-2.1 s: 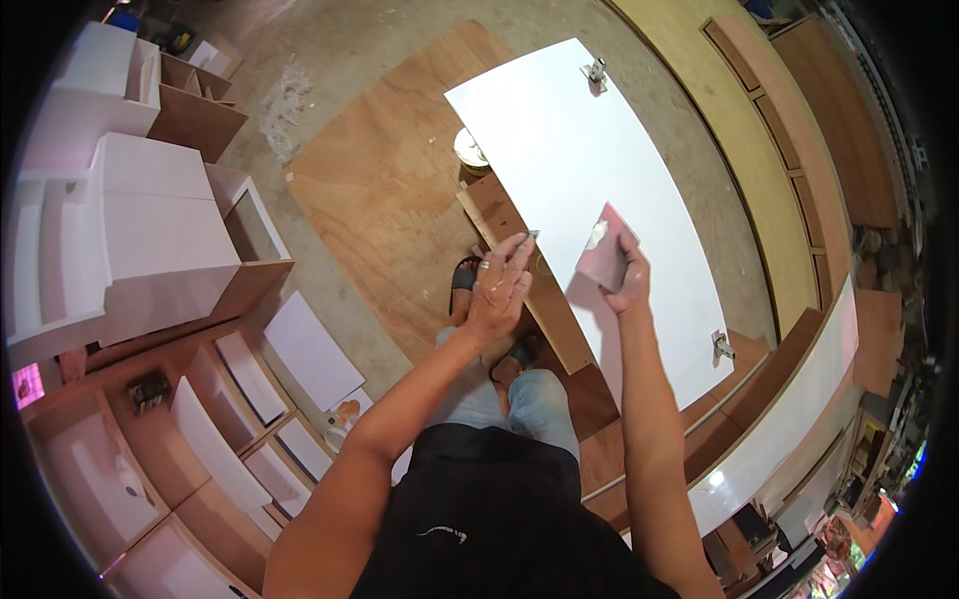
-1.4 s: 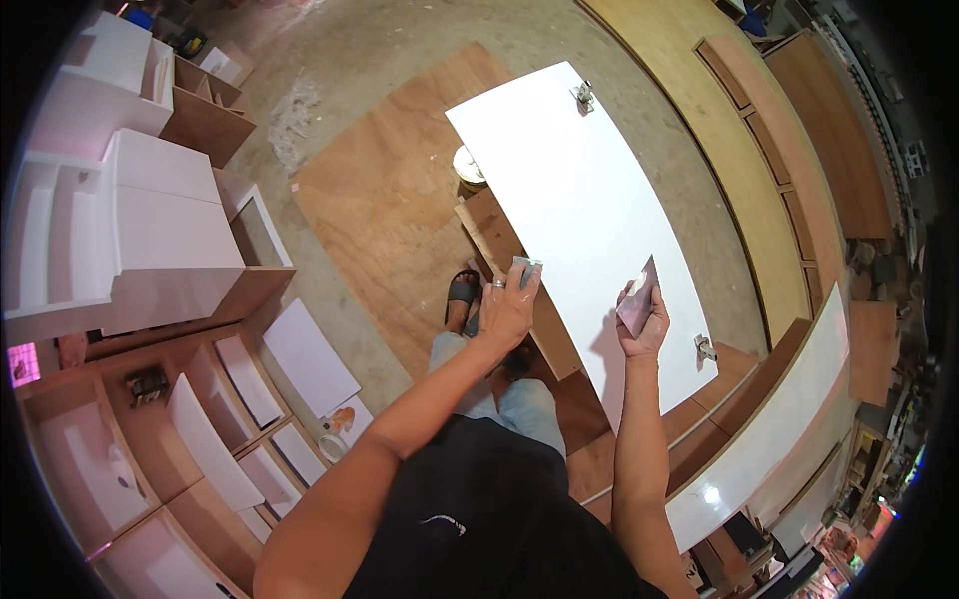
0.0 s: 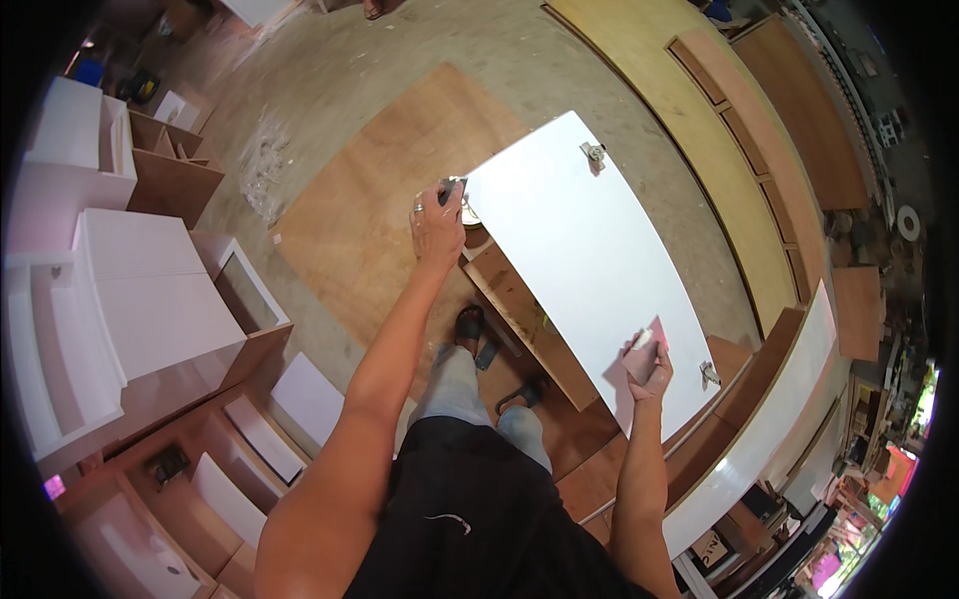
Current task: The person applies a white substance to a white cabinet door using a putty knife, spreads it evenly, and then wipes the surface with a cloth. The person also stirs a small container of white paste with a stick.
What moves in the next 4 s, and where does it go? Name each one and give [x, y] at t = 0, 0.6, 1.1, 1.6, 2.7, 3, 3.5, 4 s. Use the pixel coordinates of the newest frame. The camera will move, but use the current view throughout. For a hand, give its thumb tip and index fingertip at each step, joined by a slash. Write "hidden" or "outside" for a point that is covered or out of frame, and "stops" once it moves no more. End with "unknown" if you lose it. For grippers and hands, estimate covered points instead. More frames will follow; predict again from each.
small black-handled putty knife: [451, 190] [589, 412] [652, 490] [596, 417] [546, 343] [556, 359] [576, 363] [583, 396]
wide metal scraper plate with putty: [644, 352] [625, 427] [669, 468] [677, 422] [654, 334] [655, 334] [650, 327] [649, 326]
left hand: [458, 207]/[460, 187] [598, 407]/[589, 405] [629, 501]/[662, 497] [577, 431]/[603, 422] [546, 357]/[558, 339] [556, 370]/[568, 353] [572, 381]/[588, 365] [578, 409]/[595, 395]
right hand: [661, 342]/[649, 332] [639, 411]/[624, 397] [685, 456]/[673, 442] [695, 412]/[684, 398] [668, 322]/[652, 311] [668, 319]/[653, 314] stops

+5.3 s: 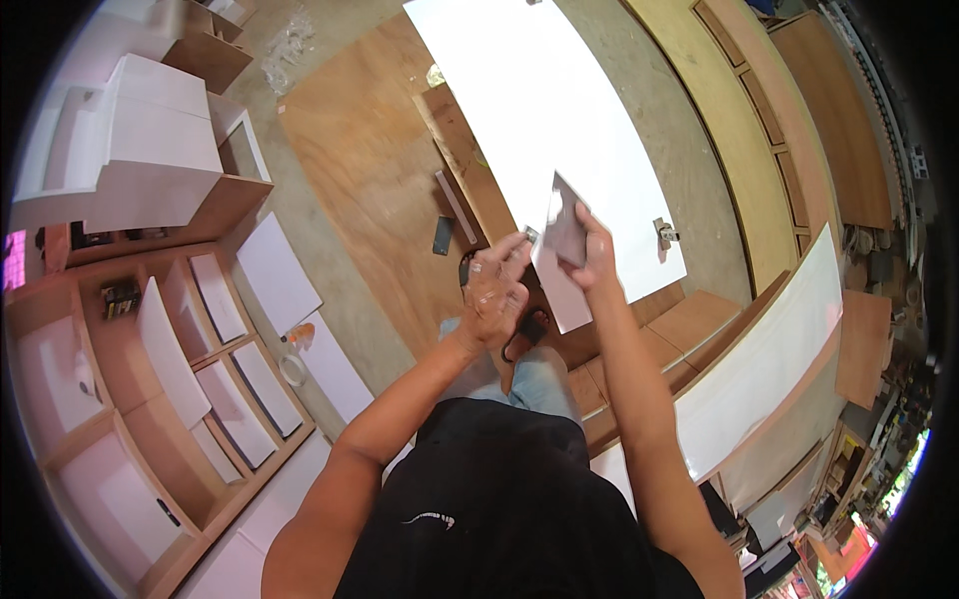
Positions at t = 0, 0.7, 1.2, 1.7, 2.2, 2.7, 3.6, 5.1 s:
small black-handled putty knife: [527, 240] [535, 294] [502, 323] [507, 269] [526, 277] [491, 199] [439, 75] [520, 388]
wide metal scraper plate with putty: [565, 222] [569, 348] [554, 285] [590, 175] [638, 320] [622, 278] [597, 265] [571, 395]
left hand: [525, 282]/[530, 245] [524, 278]/[532, 284] [488, 317]/[494, 312] [500, 285]/[500, 264] [539, 297]/[542, 272] [507, 215]/[507, 194] [449, 88]/[454, 73] [494, 389]/[529, 391]
right hand: [580, 202]/[559, 198] [583, 313]/[558, 301] [570, 266]/[537, 227] [626, 153]/[597, 143] [655, 307]/[643, 292] [641, 265]/[626, 252] [617, 249]/[600, 237] [601, 387]/[601, 367]

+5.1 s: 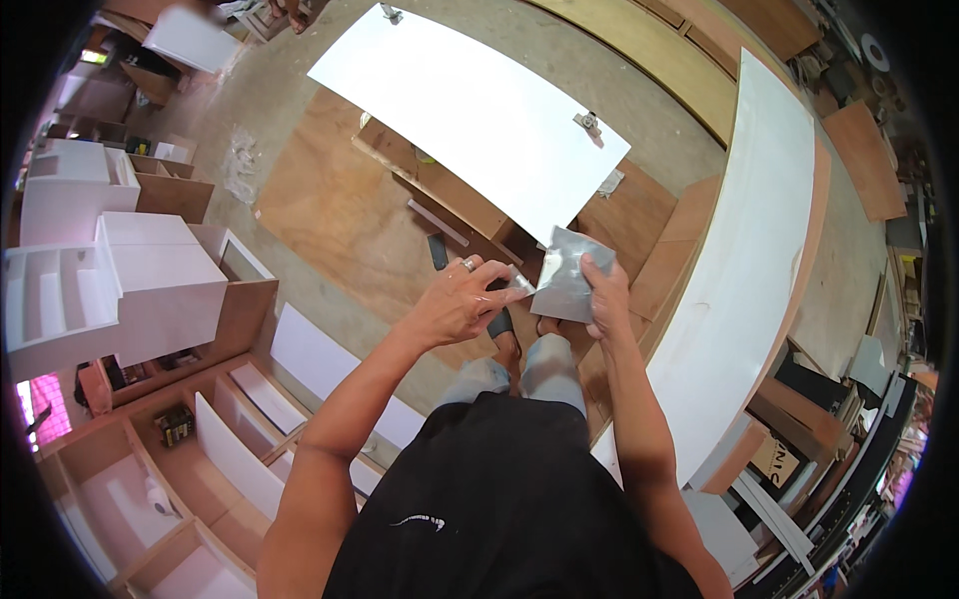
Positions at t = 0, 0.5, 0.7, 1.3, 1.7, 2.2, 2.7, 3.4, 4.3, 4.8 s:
small black-handled putty knife: [512, 283] [471, 190] [476, 199] [496, 215] [509, 224] [521, 246] [529, 246] [602, 260] [465, 171] [502, 192]
wide metal scraper plate with putty: [569, 276] [606, 308] [602, 316] [604, 314] [605, 313] [611, 314] [611, 312] [599, 264] [550, 323] [540, 334]
left hand: [492, 297]/[521, 281] [478, 212]/[476, 187] [485, 219]/[483, 194] [505, 238]/[507, 212] [518, 248]/[521, 221] [526, 265]/[531, 239] [531, 269]/[541, 244] [579, 296]/[611, 267] [443, 172]/[464, 185] [479, 187]/[498, 205]
right hand: [588, 251]/[583, 240] [626, 296]/[616, 287] [622, 303]/[613, 295] [622, 302]/[612, 294] [624, 301]/[613, 295] [629, 302]/[617, 294] [629, 299]/[617, 291] [611, 252]/[594, 243] [572, 324]/[568, 315] [561, 339]/[558, 329]

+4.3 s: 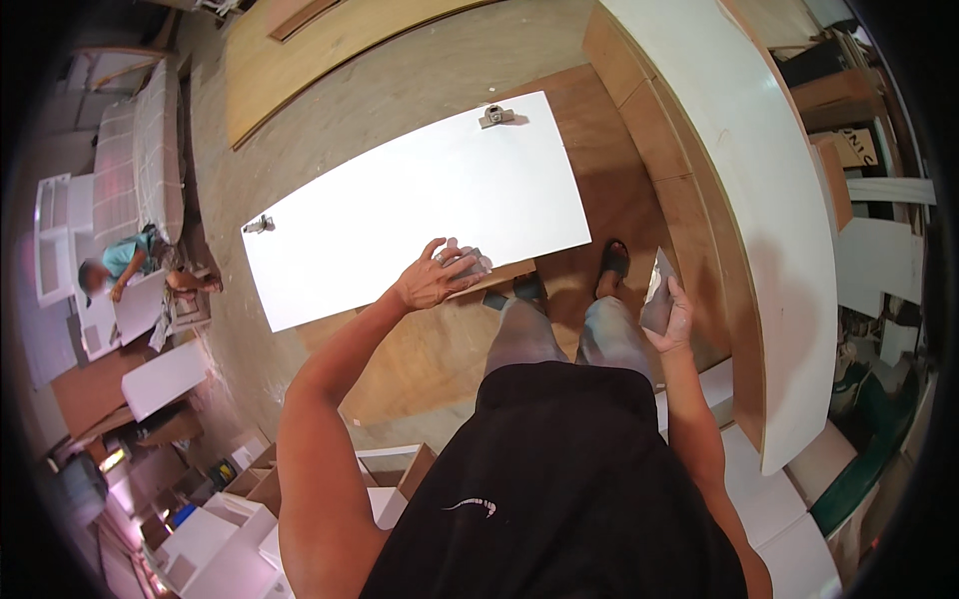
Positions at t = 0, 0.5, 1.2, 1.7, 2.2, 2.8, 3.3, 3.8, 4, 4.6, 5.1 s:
small black-handled putty knife: [470, 265] [515, 247] [577, 222] [669, 234] [663, 172] [593, 95] [526, 120] [504, 97] [439, 113] [365, 23] [478, 100]
wide metal scraper plate with putty: [658, 294] [659, 308] [679, 310] [708, 258] [756, 160] [658, 143] [517, 118] [472, 91] [461, 110] [374, 36] [409, 45]
left hand: [458, 285]/[484, 275] [496, 265]/[524, 259] [557, 243]/[588, 238] [680, 225]/[667, 224] [663, 171]/[643, 171] [582, 105]/[571, 105] [618, 162]/[554, 118] [631, 141]/[526, 95] [548, 123]/[466, 115] outside/[372, 34] [526, 87]/[466, 70]
right hand: [672, 275]/[663, 273] [676, 293]/[666, 289] [695, 301]/[683, 293] [725, 231]/[703, 215] [777, 151]/[761, 129] [665, 133]/[636, 100] [482, 80]/[455, 116] [433, 67]/[417, 108] [413, 91]/[406, 132] [341, 45]/[344, 70] [371, 56]/[377, 88]

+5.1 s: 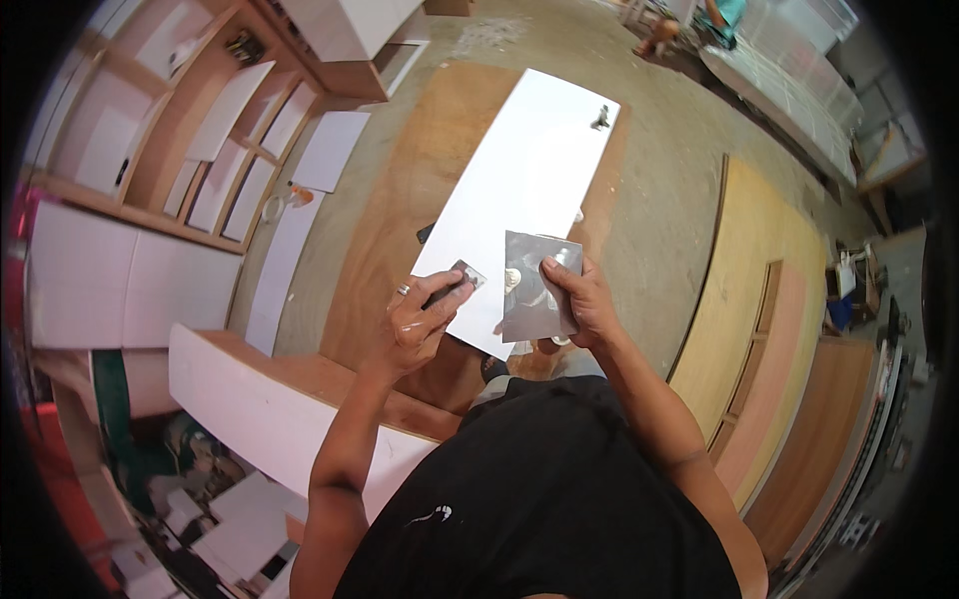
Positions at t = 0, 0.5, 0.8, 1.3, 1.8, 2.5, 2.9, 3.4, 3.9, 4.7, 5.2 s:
small black-handled putty knife: [458, 282] [510, 303] [495, 365] [406, 327] [397, 308] [411, 328] [422, 331] [430, 327] [451, 349] [506, 344] [463, 345]
wide metal scraper plate with putty: [539, 286] [554, 274] [571, 253] [532, 194] [538, 191] [541, 190] [540, 189] [537, 191] [536, 191] [532, 310] [567, 293]
left hand: [452, 313]/[474, 289] [508, 340]/[528, 312] [499, 383]/[497, 365] [417, 340]/[406, 330] [409, 320]/[397, 307] [422, 337]/[413, 320] [434, 342]/[425, 324] [448, 341]/[436, 323] [464, 357]/[452, 340] [523, 357]/[511, 337] [478, 357]/[466, 336]
right hand: [544, 260]/[535, 249] [547, 252]/[535, 244] [569, 229]/[553, 229] [529, 179]/[522, 184] [533, 177]/[524, 182] [537, 175]/[529, 180] [536, 176]/[528, 181] [532, 176]/[525, 180] [533, 175]/[526, 179] [524, 288]/[513, 301] [560, 269]/[551, 282]

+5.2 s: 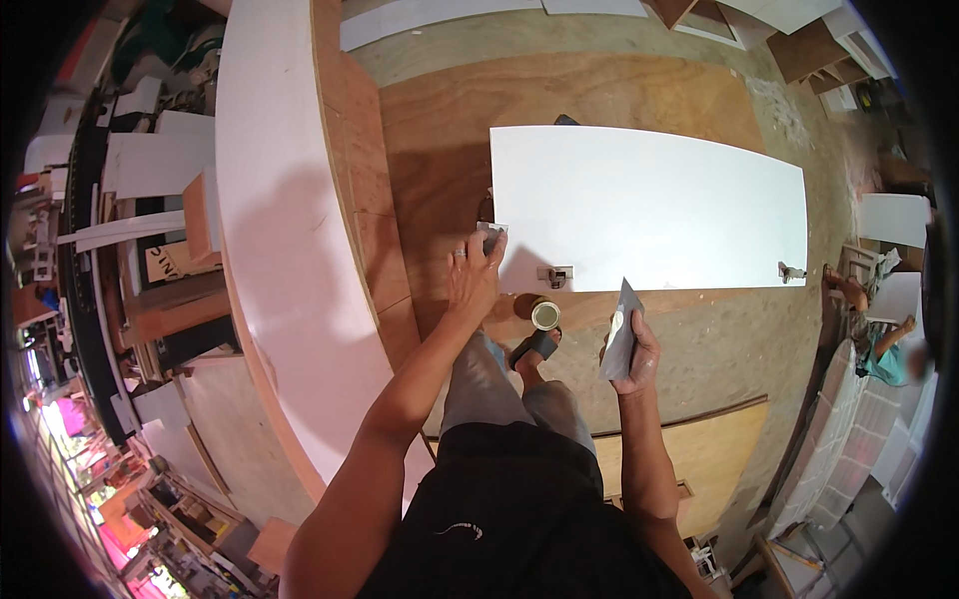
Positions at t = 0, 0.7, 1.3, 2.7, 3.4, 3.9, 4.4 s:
small black-handled putty knife: [491, 237] [491, 171] [496, 137] [533, 297] [482, 233] [480, 240] [489, 248]
wide metal scraper plate with putty: [620, 331] [628, 314] [624, 303] [603, 308] [679, 240] stops
left hand: [487, 261]/[504, 234] [487, 193]/[505, 172] [490, 156]/[512, 137] [512, 328]/[550, 315] [477, 256]/[484, 230] [476, 257]/[490, 233] [483, 276]/[499, 253]
right hand: [642, 309]/[624, 306] [648, 295]/[632, 292] [645, 286]/[629, 281] [618, 282]/[606, 265] [698, 232]/[686, 221] stops

